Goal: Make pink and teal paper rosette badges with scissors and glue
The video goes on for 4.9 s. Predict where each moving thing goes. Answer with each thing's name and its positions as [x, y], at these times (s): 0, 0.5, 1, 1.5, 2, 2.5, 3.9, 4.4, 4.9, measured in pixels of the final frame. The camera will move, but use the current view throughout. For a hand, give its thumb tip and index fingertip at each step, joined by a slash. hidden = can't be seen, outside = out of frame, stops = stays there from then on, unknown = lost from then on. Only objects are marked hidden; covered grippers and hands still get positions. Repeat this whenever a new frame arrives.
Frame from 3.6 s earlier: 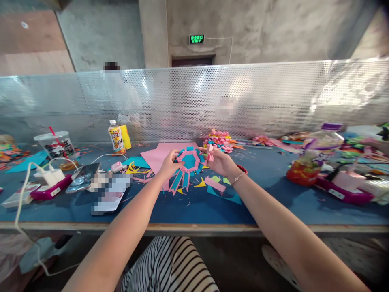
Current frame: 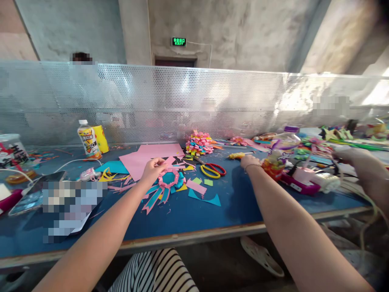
small pink paper strip: [169, 161] [166, 160] [165, 161] [164, 163] [163, 164] [163, 164] [162, 160] [163, 157] [178, 159]
yellow hot glue gun: hidden [234, 156] [215, 146] [185, 150] [184, 151] [184, 151] [220, 157] [222, 159] [222, 159]
left hand: [167, 163]/[166, 164] [165, 162]/[164, 163] [162, 162]/[159, 161] [162, 163]/[160, 163] [160, 163]/[158, 163] [160, 163]/[158, 163] [163, 164]/[158, 163] [166, 163]/[163, 162] unknown

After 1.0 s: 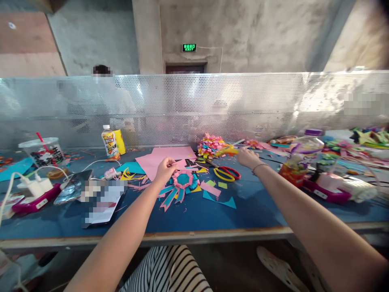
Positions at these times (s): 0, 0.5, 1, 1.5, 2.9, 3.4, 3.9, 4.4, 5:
small pink paper strip: [181, 164] [180, 166] [178, 167] [179, 167] [178, 163] [179, 160] [193, 162] [193, 161] [201, 152]
yellow hot glue gun: [229, 151] [200, 154] [199, 155] [199, 155] [235, 162] [238, 164] stops
right hand: [238, 155]/[239, 153] [202, 161]/[207, 154] [202, 162]/[206, 154] [203, 161]/[206, 155] [235, 164]/[239, 160] [180, 165]/[181, 166] [192, 167]/[194, 167] [192, 166]/[194, 165] [199, 156]/[202, 155]

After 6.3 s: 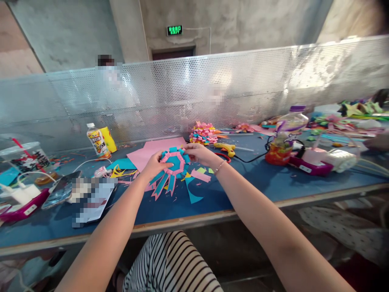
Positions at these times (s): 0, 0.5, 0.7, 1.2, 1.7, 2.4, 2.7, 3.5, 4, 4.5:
pink and teal paper rosette: [173, 165] [173, 164] [171, 162] [170, 156] [163, 152] [166, 157] [166, 152] [162, 153] [165, 154] [175, 150]
left hand: [174, 164]/[171, 154] [173, 161]/[169, 157] [172, 159]/[168, 156] [169, 156]/[166, 155] [160, 155]/[163, 155] [163, 157]/[165, 155] [165, 152]/[162, 151] [163, 150]/[158, 148] [166, 150]/[164, 145] [150, 148]/[155, 151]
right hand: [182, 152]/[182, 151] [182, 150]/[182, 149] [182, 150]/[181, 149] [181, 157]/[177, 149] [181, 159]/[175, 161] [180, 161]/[172, 154] [179, 152]/[181, 136] [178, 150]/[175, 138] [178, 148]/[177, 139] [186, 150]/[184, 145]

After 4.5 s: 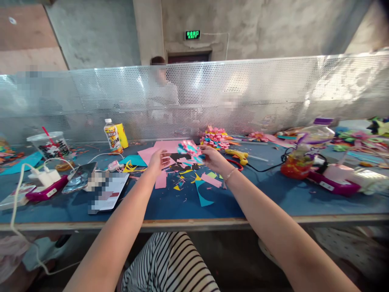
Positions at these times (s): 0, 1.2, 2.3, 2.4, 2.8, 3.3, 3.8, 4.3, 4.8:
pink and teal paper rosette: [190, 152] [187, 170] stops
yellow and red scissors: [231, 164] hidden [217, 161] [217, 159] [215, 146] [218, 144] [218, 146] [215, 146] [210, 150]
large pink paper sheet: [148, 156] [155, 156] [166, 146] [169, 142] [172, 137] [184, 147] [183, 147] [177, 144] [175, 144]
left hand: [163, 148]/[167, 151] [162, 164]/[162, 162] [157, 153]/[160, 149] [155, 149]/[158, 145] [153, 146]/[153, 142] [163, 149]/[162, 147] [153, 142]/[156, 142] [161, 143]/[165, 141] [170, 148]/[169, 144]

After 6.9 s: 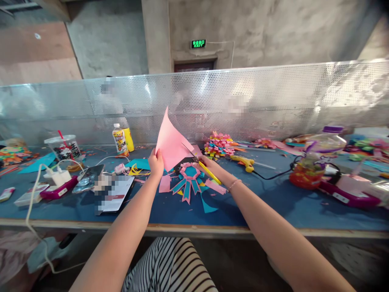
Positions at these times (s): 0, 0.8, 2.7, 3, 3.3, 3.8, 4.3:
large pink paper sheet: [172, 144] [172, 143] [165, 138] [165, 140] [168, 140] [168, 141] [171, 141]
right hand: [193, 164]/[198, 164] [193, 163]/[195, 164] [192, 162]/[197, 170] stops

